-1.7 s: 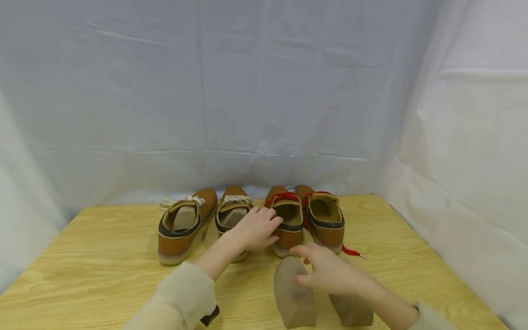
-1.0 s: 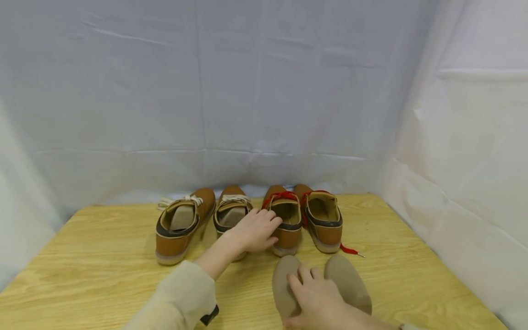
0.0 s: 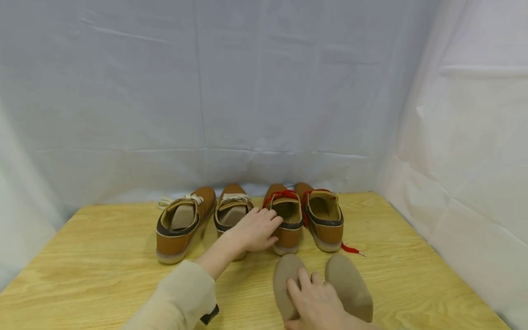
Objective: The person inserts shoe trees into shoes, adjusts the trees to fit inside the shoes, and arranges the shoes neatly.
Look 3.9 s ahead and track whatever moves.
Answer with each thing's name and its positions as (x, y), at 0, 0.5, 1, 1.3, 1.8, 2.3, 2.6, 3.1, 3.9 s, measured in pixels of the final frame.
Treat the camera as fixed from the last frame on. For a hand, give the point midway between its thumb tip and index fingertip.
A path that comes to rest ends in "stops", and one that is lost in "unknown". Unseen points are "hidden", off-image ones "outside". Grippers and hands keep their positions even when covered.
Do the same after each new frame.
beige shoe tree: (294, 289) (294, 288) (296, 282) (297, 278) (303, 272) (320, 238) (322, 228) (315, 219) (297, 217)
right hand: (281, 300) (282, 296) (285, 287) (285, 283) (295, 271) (317, 239) (318, 227) (311, 219) (291, 216)

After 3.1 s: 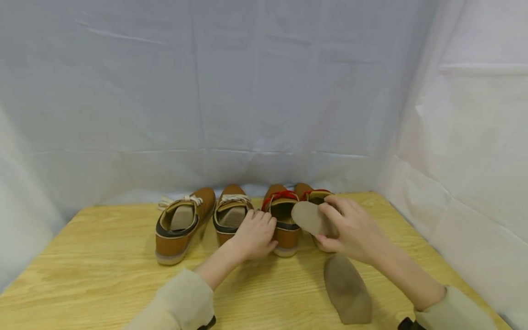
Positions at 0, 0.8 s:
beige shoe tree: (314, 219) (296, 218)
right hand: (309, 219) (290, 217)

